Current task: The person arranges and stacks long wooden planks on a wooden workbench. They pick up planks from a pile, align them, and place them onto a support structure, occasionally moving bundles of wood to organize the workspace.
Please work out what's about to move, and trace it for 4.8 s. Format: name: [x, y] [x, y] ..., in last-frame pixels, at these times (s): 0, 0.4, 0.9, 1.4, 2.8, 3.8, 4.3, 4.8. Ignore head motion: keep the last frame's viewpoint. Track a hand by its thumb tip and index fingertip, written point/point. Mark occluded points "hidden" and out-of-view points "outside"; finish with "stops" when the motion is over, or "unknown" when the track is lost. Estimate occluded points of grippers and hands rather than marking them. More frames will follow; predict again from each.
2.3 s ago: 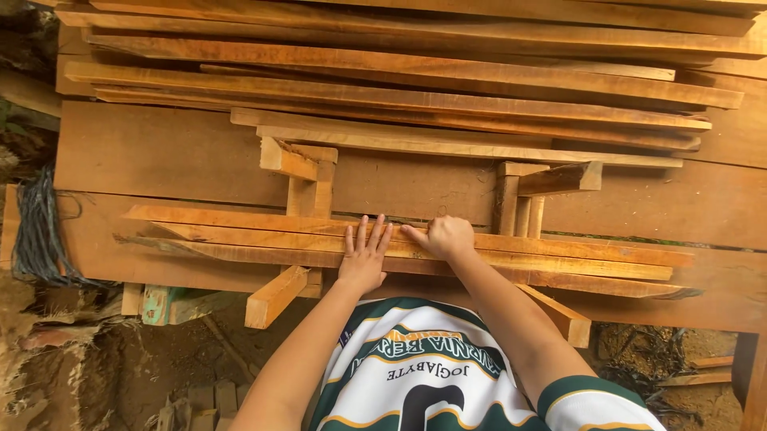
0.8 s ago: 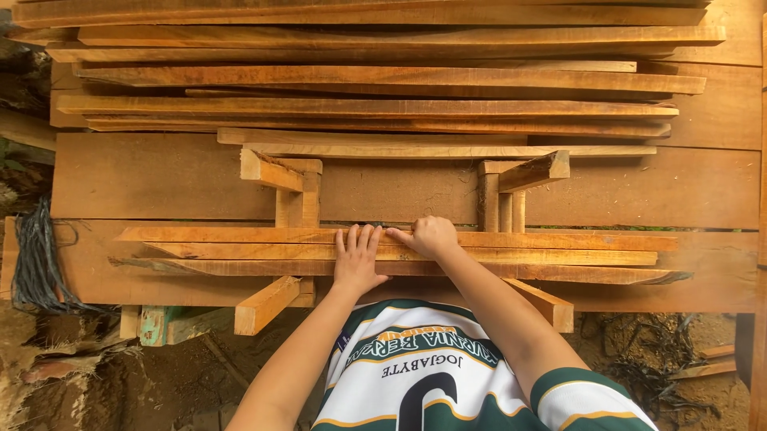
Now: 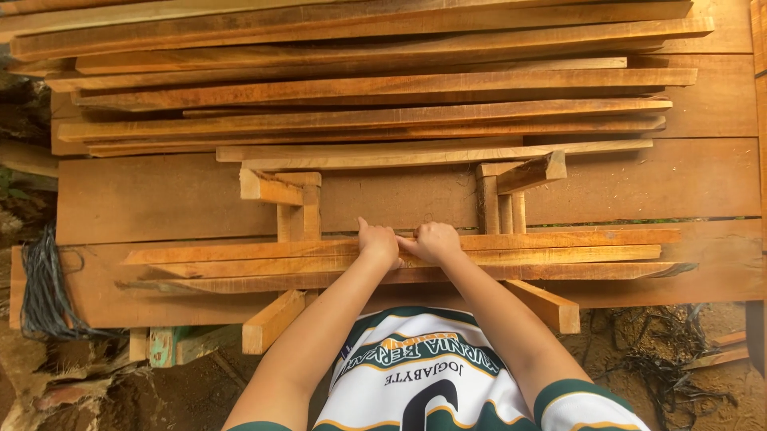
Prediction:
long pale wooden plank: [354, 18] [354, 18] [354, 18] outside [431, 313] [407, 325] [405, 310] [417, 316]
left hand: [401, 265]/[381, 238] [398, 187]/[390, 179] outside [323, 55]/[307, 28] [370, 257]/[371, 234] [375, 289]/[373, 270] [370, 288]/[372, 266] [371, 287]/[367, 268]
right hand: [396, 241]/[420, 246] [416, 168]/[423, 161] [408, 4]/outside [438, 48]/[434, 28] [419, 256]/[430, 237] [428, 288]/[431, 269] [433, 284]/[434, 265] [421, 293]/[435, 268]

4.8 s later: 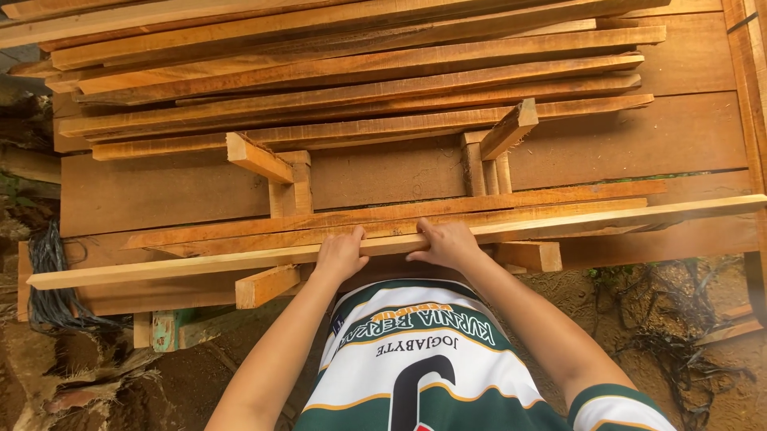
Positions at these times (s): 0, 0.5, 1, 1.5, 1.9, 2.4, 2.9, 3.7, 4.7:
left hand: [365, 259]/[359, 241] [371, 255]/[368, 238] [361, 263]/[361, 240] [364, 256]/[362, 236] [362, 255]/[363, 229] [363, 237]/[364, 231] [365, 249]/[367, 244] [367, 248]/[371, 232] [376, 254]/[376, 234]
right hand: [412, 258]/[424, 232] [416, 252]/[418, 232] [422, 254]/[418, 232] [422, 248]/[421, 228] [423, 242]/[422, 223] [419, 246]/[425, 228] [422, 254]/[430, 233] [381, 210]/[418, 201] [380, 209]/[412, 206]

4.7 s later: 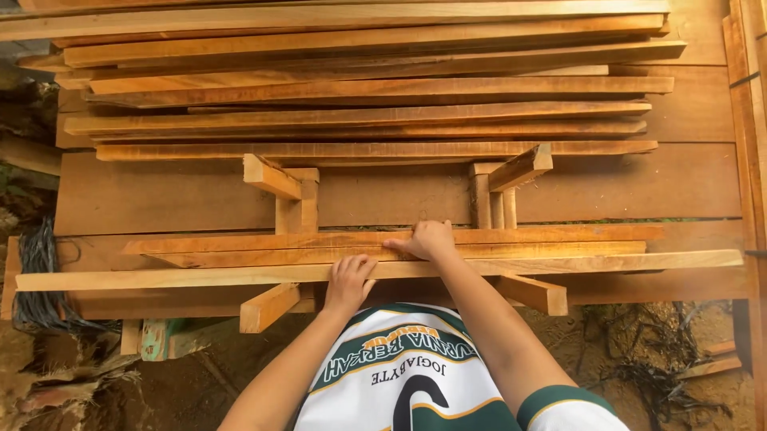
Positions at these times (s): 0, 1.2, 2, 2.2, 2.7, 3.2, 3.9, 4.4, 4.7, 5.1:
long pale wooden plank: [383, 269] [391, 273] [394, 274] [392, 276] [395, 273] [392, 271] [398, 243] [394, 207] [393, 214] [393, 214]
long pale wooden plank: [318, 16] [318, 16] [318, 16] [318, 16] [318, 16] [318, 16] [318, 16] [318, 16] [318, 16] [365, 36]
left hand: [373, 282]/[375, 263] [370, 283]/[364, 269] [374, 286]/[375, 266] [374, 288]/[375, 268] [371, 283]/[374, 264] [370, 283]/[370, 263] [369, 255]/[366, 235] [368, 197]/[364, 187] [361, 115]/[350, 100] [321, 51]/[311, 29]
right hand: [382, 242]/[413, 238] [420, 280]/[422, 265] [414, 285]/[417, 264] [414, 287]/[418, 268] [419, 284]/[418, 263] [415, 281]/[416, 263] [414, 253]/[414, 234] [414, 204]/[417, 192] [418, 127]/[428, 108] [406, 56]/[409, 21]

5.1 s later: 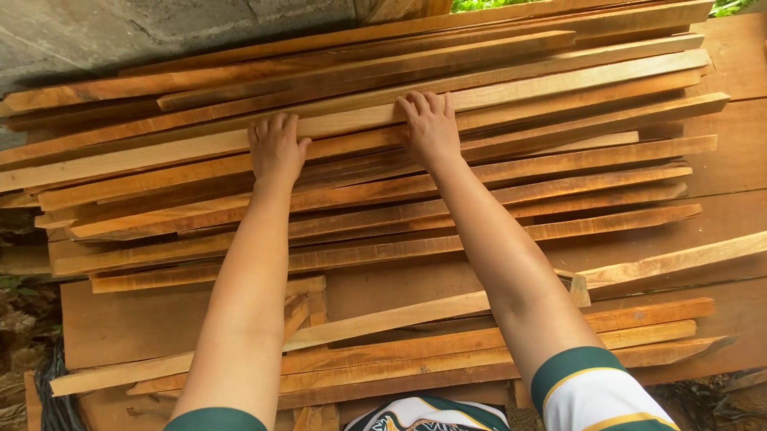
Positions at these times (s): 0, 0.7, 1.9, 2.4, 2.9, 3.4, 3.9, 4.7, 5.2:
long pale wooden plank: [354, 120] [402, 295] [385, 382] [389, 380] [391, 385] [391, 381] [401, 378] stops
left hand: [307, 140]/[294, 118] [360, 294]/[358, 269] [391, 374]/[386, 355] [384, 372]/[385, 353] [386, 378]/[389, 359] [388, 374]/[389, 355] [387, 372]/[389, 349] [390, 375]/[390, 355] [391, 376]/[391, 358]
right hand: [402, 135]/[401, 99] [432, 301]/[456, 278] [441, 371]/[443, 354] [440, 374]/[442, 356] [444, 377]/[446, 359] [444, 374]/[446, 356] [447, 366]/[449, 352] [441, 375]/[441, 358] [435, 376]/[439, 359]

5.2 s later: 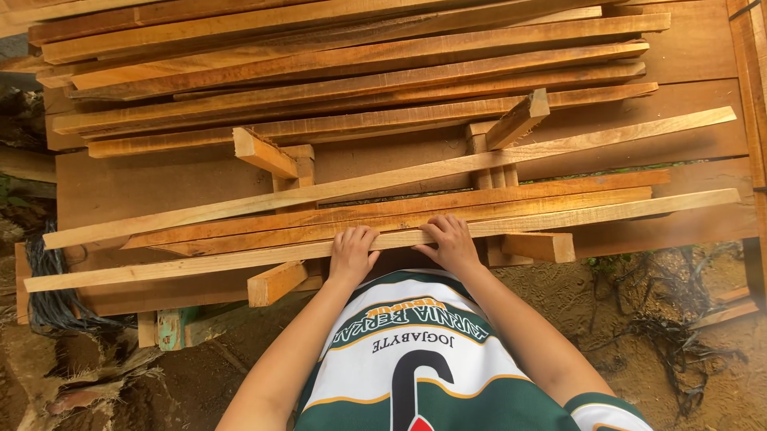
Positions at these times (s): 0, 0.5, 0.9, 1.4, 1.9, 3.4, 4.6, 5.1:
long pale wooden plank: [386, 241] [384, 241] [381, 222] [371, 182] [375, 172] stops
orange-brown wooden plank: [342, 12] [342, 12] [342, 12] [342, 12] [342, 12] [357, 27] [384, 226] [394, 241]
left hand: [376, 254]/[376, 236] [372, 253]/[373, 235] [369, 229]/[366, 216] [368, 192]/[364, 173] [361, 189]/[362, 168] [320, 41]/[318, 26] [366, 238]/[364, 219] [369, 253]/[367, 235]
right hand: [418, 248]/[422, 230] [425, 247]/[425, 229] [421, 220]/[421, 209] [417, 187]/[415, 166] [421, 182]/[421, 163] [422, 25]/[424, 11] [431, 232]/[428, 213] [430, 246]/[429, 229]

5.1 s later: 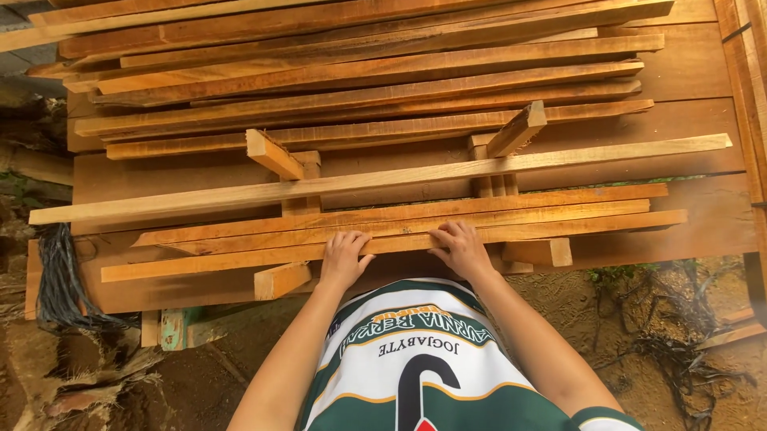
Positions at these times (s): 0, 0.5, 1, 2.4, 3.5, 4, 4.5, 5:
left hand: [371, 256]/[369, 238] [364, 258]/[368, 237] [364, 243]/[361, 227] [362, 260]/[363, 240] [369, 257]/[369, 234] [367, 254]/[371, 237] [370, 246]/[371, 223] [369, 258]/[371, 239]
right hand: [431, 251]/[431, 233] [436, 248]/[432, 230] [434, 230]/[434, 218] [422, 252]/[430, 231] [383, 219]/[398, 207] [421, 259]/[430, 240] [426, 230]/[425, 220] [425, 251]/[428, 234]

